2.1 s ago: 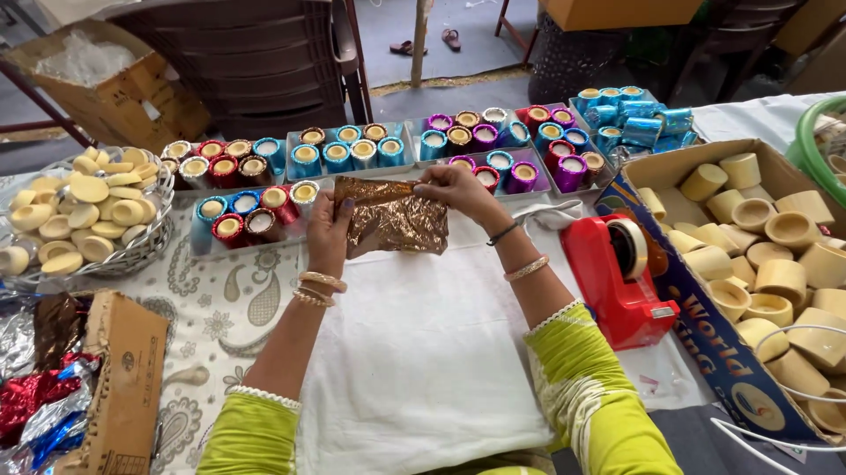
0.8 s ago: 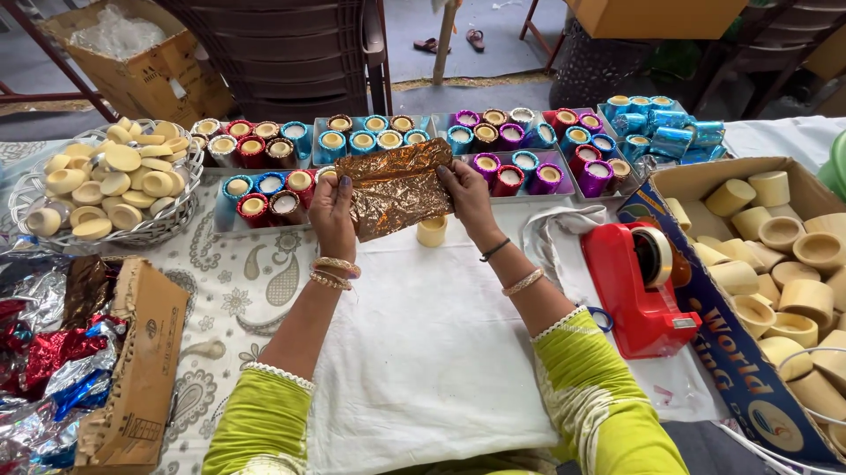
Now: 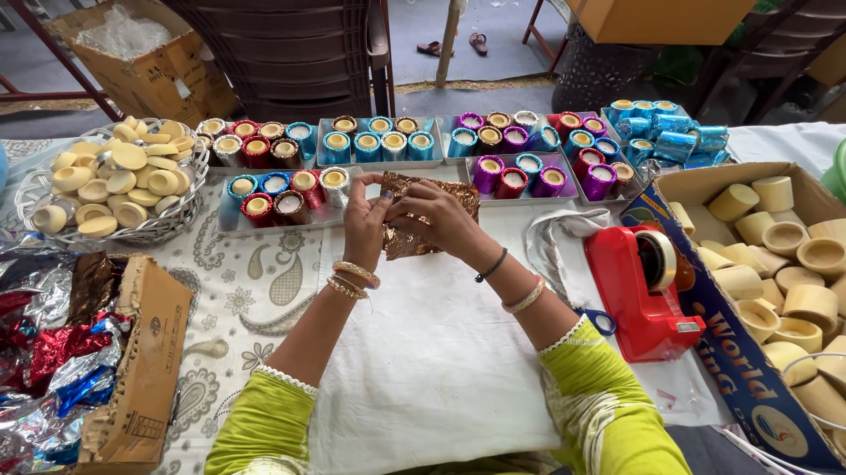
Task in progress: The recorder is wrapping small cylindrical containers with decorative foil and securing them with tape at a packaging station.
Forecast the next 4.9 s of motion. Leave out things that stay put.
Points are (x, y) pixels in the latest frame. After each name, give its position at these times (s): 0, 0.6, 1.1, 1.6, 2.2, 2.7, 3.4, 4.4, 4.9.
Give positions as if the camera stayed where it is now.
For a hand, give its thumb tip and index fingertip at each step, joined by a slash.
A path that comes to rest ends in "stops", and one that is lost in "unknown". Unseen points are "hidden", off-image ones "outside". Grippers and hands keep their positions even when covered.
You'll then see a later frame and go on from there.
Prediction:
copper and silver foil sheet: (420, 224) (421, 200) (432, 195) (438, 191) (415, 192) (433, 190) (428, 179) (432, 274) (436, 276)
left hand: (389, 193)/(384, 179) (382, 189)/(375, 175) (389, 196)/(388, 176) (383, 182)/(381, 167) (375, 188)/(369, 169) (398, 196)/(396, 181) (382, 198)/(385, 193) (420, 249)/(417, 243) (423, 241)/(419, 238)
right hand: (395, 225)/(393, 213) (405, 221)/(401, 213) (338, 265)/(341, 255) (174, 313)/(174, 303) (231, 291)/(206, 271) (474, 169)/(473, 157) (475, 175)/(470, 173) (479, 258)/(469, 251) (458, 235)/(461, 217)

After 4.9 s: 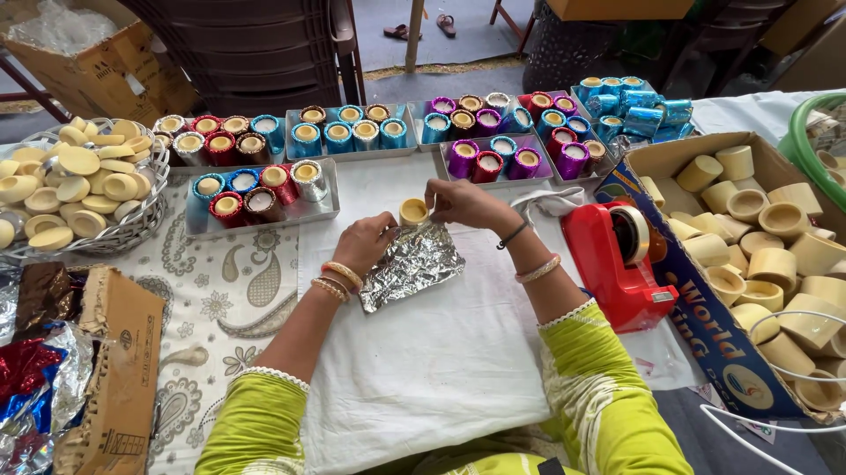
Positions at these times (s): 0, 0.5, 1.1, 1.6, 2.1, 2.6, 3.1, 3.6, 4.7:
copper and silver foil sheet: (411, 265) (422, 260) (431, 248) (435, 249) (433, 266) (427, 267) (433, 261) (422, 266) (410, 257)
small cream cylindrical container: (414, 214) (414, 214) (414, 214) (416, 198) (430, 236) (424, 239) (426, 246) (424, 245) (416, 234)
left hand: (396, 231)/(392, 228) (404, 229)/(400, 225) (435, 265)/(426, 232) (437, 267)/(426, 228) (443, 272)/(403, 209) (427, 263)/(414, 224) (424, 269)/(416, 230) (420, 259)/(399, 193) (387, 217)/(388, 209)
right hand: (431, 222)/(433, 203) (440, 212)/(443, 203) (438, 198)/(439, 190) (413, 207)/(419, 177) (416, 237)/(425, 211) (437, 214)/(445, 198) (423, 201)/(423, 180) (423, 226)/(405, 197) (417, 240)/(405, 208)

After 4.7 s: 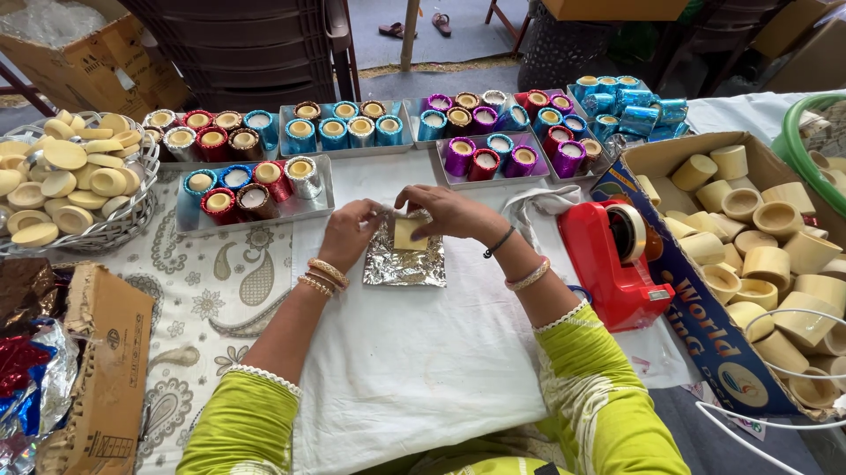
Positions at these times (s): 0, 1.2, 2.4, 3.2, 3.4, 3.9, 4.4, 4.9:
copper and silver foil sheet: (404, 257) (411, 261) (414, 257) (416, 256) (415, 253) (408, 248) (408, 230) (412, 235)
left hand: (381, 218)/(382, 210) (403, 252)/(400, 229) (409, 248)/(399, 232) (407, 247)/(401, 229) (406, 247)/(398, 230) (406, 244)/(402, 229) (406, 244)/(395, 236) (404, 236)/(395, 232)
right hand: (411, 240)/(399, 208) (410, 219)/(412, 212) (436, 246)/(440, 224) (420, 242)/(423, 229) (430, 237)/(430, 225) (422, 286)/(412, 261) (415, 239)/(414, 229) (417, 222)/(416, 216)

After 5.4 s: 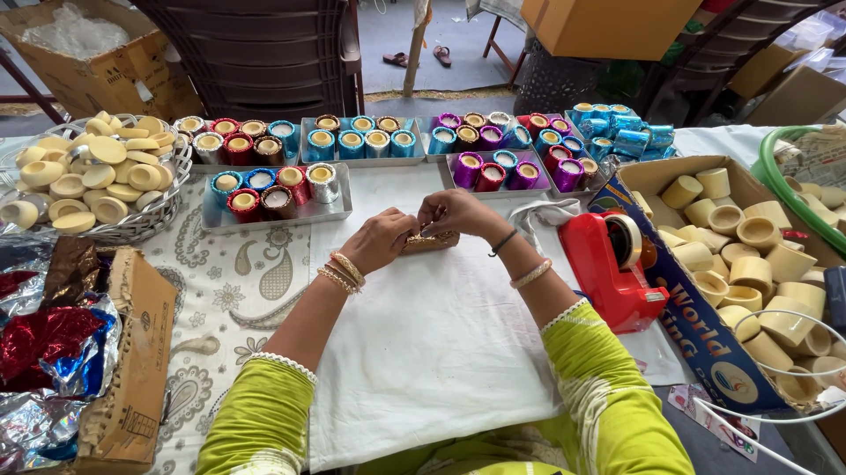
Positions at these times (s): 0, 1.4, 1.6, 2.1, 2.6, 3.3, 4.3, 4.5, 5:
copper and silver foil sheet: (427, 240) (429, 230) (429, 225) (429, 224) (428, 224) (427, 221) (431, 226) (427, 228) (420, 234)
left hand: (408, 233)/(413, 229) (416, 248)/(410, 228) stops
right hand: (425, 233)/(425, 220) (631, 264)/(641, 255) (642, 269)/(651, 270) (639, 272)/(650, 277) (651, 280)/(650, 273) (649, 301)/(659, 298) (481, 249)/(482, 250) (434, 221)/(434, 223) (424, 219)/(427, 217)

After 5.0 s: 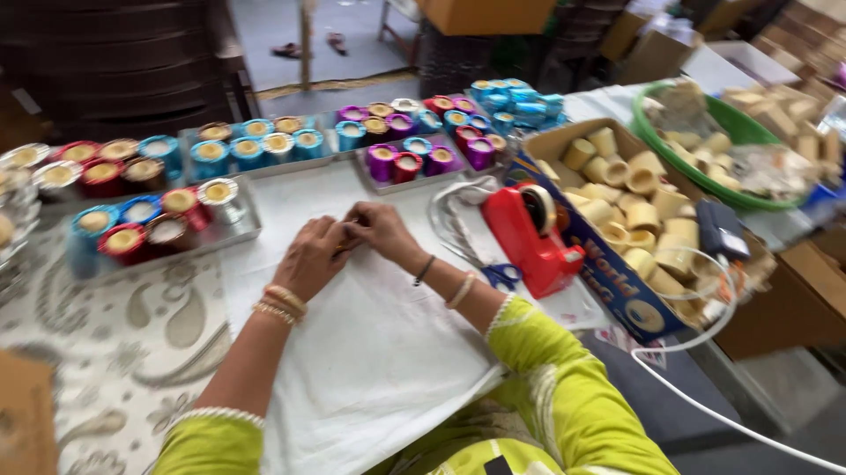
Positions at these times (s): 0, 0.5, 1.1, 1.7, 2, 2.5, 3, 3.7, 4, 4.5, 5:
copper and silver foil sheet: (345, 240) (350, 236) (350, 240) (344, 236) (343, 235) (334, 244) (330, 249) (339, 234) (342, 245) (340, 241) (333, 237)
small cream cylindrical container: hidden hidden hidden hidden hidden hidden hidden (335, 226) (339, 243) (337, 237) hidden
left hand: (346, 254)/(345, 234) (348, 254)/(341, 238) (345, 256)/(338, 238) (343, 260)/(329, 228) (344, 259)/(328, 217) (332, 249)/(324, 225) (335, 275)/(323, 220) (334, 241)/(322, 202) (343, 263)/(344, 215) (341, 257)/(341, 216) (331, 252)/(324, 215)
right hand: (346, 224)/(349, 221) (346, 225)/(348, 223) (358, 231)/(343, 223) (370, 206)/(364, 193) (363, 214)/(355, 207) (349, 243)/(342, 228) (345, 248)/(341, 232) (346, 251)/(347, 214) (351, 264)/(349, 227) (348, 262)/(349, 227) (354, 263)/(341, 210)

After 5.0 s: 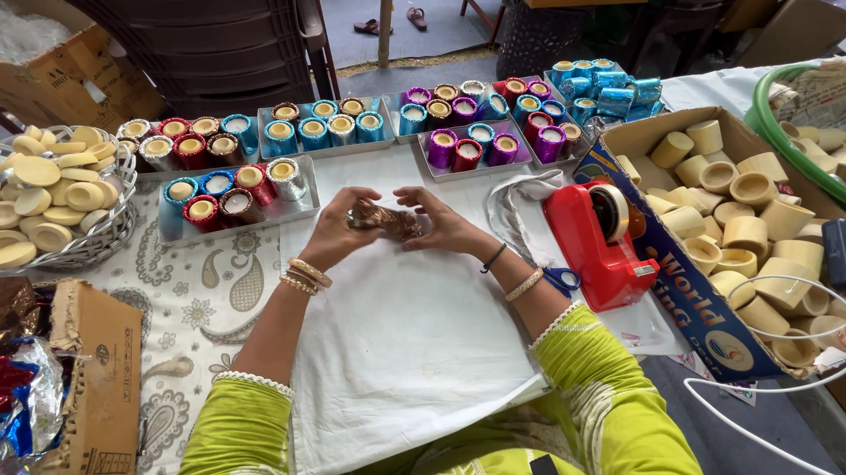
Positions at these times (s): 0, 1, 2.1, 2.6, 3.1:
copper and silver foil sheet: (385, 220) (397, 234) (398, 236) stops
left hand: (381, 235)/(378, 198) (393, 231)/(394, 211) (399, 225)/(393, 215) stops
right hand: (403, 248)/(395, 194) (410, 237)/(397, 195) (404, 225)/(396, 205) (412, 222)/(412, 212) (402, 234)/(402, 219)

